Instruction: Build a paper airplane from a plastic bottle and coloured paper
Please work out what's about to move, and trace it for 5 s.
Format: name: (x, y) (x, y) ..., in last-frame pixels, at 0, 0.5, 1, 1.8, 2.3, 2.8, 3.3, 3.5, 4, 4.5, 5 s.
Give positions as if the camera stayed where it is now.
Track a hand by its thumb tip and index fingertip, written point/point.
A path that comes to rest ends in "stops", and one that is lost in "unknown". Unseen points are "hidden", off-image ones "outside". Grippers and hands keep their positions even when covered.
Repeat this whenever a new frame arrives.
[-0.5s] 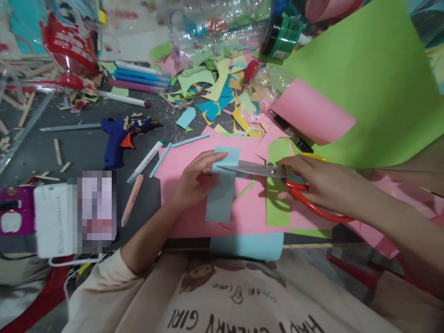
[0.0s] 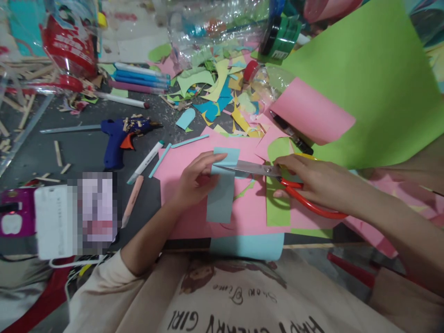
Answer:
light blue paper strip: (222, 186) (222, 186) (221, 187) (209, 169) (200, 148) (204, 146) (209, 144) (210, 146) (211, 166) (209, 166) (206, 168)
scissors with red and yellow handles: (275, 172) (278, 174) (276, 174) (285, 167) stops
red-capped plastic bottle wrapped in pink paper: (300, 105) (300, 105) (300, 105) (300, 105) (296, 104) (272, 145) (259, 176) (262, 176) (272, 174) (267, 169) (265, 168)
left hand: (219, 175)/(228, 157) (220, 175)/(228, 157) (219, 177)/(230, 157) (199, 155)/(194, 138) (188, 145)/(173, 149) unknown
right hand: (269, 188)/(270, 168) (271, 190)/(273, 170) (272, 189)/(272, 172) (287, 173)/(286, 160) (303, 126)/(315, 105) (276, 167)/(289, 137) (267, 197)/(268, 164) (267, 198)/(270, 167) (285, 193)/(285, 165) (284, 181)/(280, 156) (283, 178)/(282, 155)

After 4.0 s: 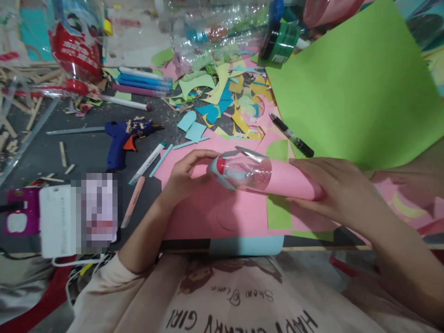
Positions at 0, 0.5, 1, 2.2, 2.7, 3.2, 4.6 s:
red-capped plastic bottle wrapped in pink paper: (271, 176) (267, 170) (264, 170) (268, 180) (267, 178) (266, 177) (259, 174)
left hand: (218, 177)/(217, 156) (215, 178)/(220, 157) (216, 178)/(219, 160) (220, 188)/(224, 164) (222, 187)/(222, 163) (221, 187)/(217, 161) (222, 185)/(217, 158)
right hand: (285, 194)/(285, 167) (283, 183)/(280, 158) (283, 180)/(282, 157) (293, 193)/(271, 163) (286, 192)/(269, 165) (285, 190)/(266, 161) (232, 187)/(234, 165)

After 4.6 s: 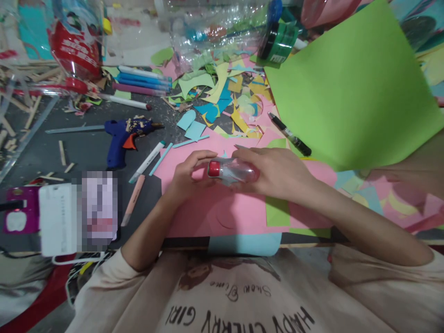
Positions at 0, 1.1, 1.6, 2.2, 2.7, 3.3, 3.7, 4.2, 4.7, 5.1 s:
light blue paper strip: (210, 170) (210, 170) (210, 169) (208, 172) (212, 178) (213, 182) (215, 179) stops
red-capped plastic bottle wrapped in pink paper: (258, 172) (258, 172) (259, 172) (257, 174) (263, 176) (264, 177) (268, 174) stops
left hand: (222, 183)/(216, 157) (222, 183)/(218, 160) (222, 183)/(218, 160) (217, 178)/(219, 159) (214, 164)/(216, 165) (214, 164)/(216, 165) (217, 163)/(216, 164) stops
right hand: (232, 185)/(233, 164) (231, 183)/(230, 151) (232, 183)/(233, 159) (233, 183)/(232, 166) (235, 186)/(233, 166) (237, 186)/(234, 166) (239, 185)/(236, 163) stops

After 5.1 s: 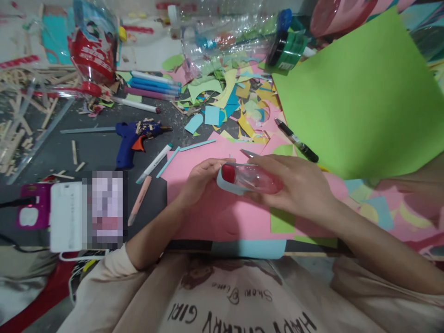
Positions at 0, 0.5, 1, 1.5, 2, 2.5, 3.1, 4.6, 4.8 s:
light blue paper strip: (221, 182) (217, 170) (218, 168) (218, 168) (218, 167) (218, 167) (219, 166) (228, 162) (229, 163)
red-capped plastic bottle wrapped in pink paper: (275, 180) (267, 175) (268, 174) (267, 175) (269, 174) (269, 175) (270, 174) (286, 177) (282, 179)
left hand: (225, 165)/(226, 165) (225, 177)/(214, 175) (221, 175)/(216, 179) (217, 174)/(211, 183) (223, 177)/(215, 174) (221, 173)/(211, 181) (219, 171)/(211, 182) (226, 170)/(210, 170) (226, 170)/(208, 172)
right hand: (241, 190)/(242, 166) (233, 183)/(241, 163) (235, 182)/(241, 162) (234, 182)/(240, 161) (236, 181)/(242, 162) (238, 178)/(242, 161) (238, 178)/(244, 159) (237, 182)/(241, 163) (235, 184)/(240, 165)

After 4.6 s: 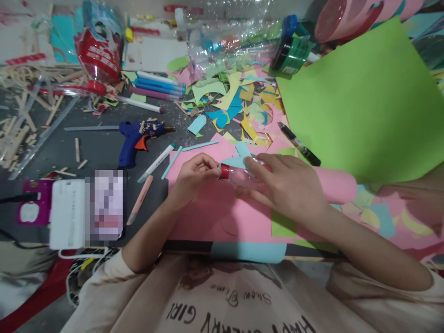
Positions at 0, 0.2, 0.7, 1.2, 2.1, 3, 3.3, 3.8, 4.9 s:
left hand: (228, 171)/(212, 171) (228, 172)/(210, 173) (224, 177)/(216, 172) (224, 176)/(216, 176) (221, 173)/(225, 173) (223, 169)/(219, 169) (225, 172)/(223, 164) stops

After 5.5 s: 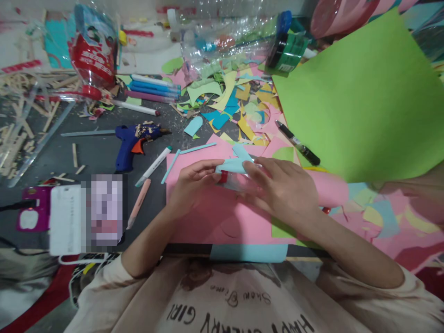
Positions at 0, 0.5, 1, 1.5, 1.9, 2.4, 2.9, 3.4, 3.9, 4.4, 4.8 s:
light blue paper strip: (230, 166) (228, 164) (228, 166) (232, 168) (223, 190) (227, 169) (229, 171) stops
red-capped plastic bottle wrapped in pink paper: (284, 185) (286, 182) (286, 184) (296, 188) (293, 193) (314, 130) (311, 100) stops
black pen: (298, 143) (298, 143) (298, 143) (298, 143) (298, 143) (296, 142) (295, 141) (310, 130) (265, 176) (292, 183) (277, 177)
left hand: (224, 175)/(223, 164) (218, 177)/(219, 156) (212, 176)/(221, 158) (227, 187)/(232, 164) (216, 175)/(220, 166) (212, 169)/(221, 171) (230, 181)/(228, 162) (228, 182)/(225, 155) (230, 182)/(225, 155) (229, 185)/(228, 158) (230, 187)/(230, 160)
right hand: (239, 187)/(241, 167) (240, 185)/(246, 165) (240, 187)/(245, 167) (241, 191)/(254, 171) (240, 196)/(251, 173) (258, 126)/(278, 111) (277, 135)/(285, 137) (300, 138)/(282, 128) (259, 173)/(252, 167) (270, 168)/(267, 169) (257, 162)/(244, 162)

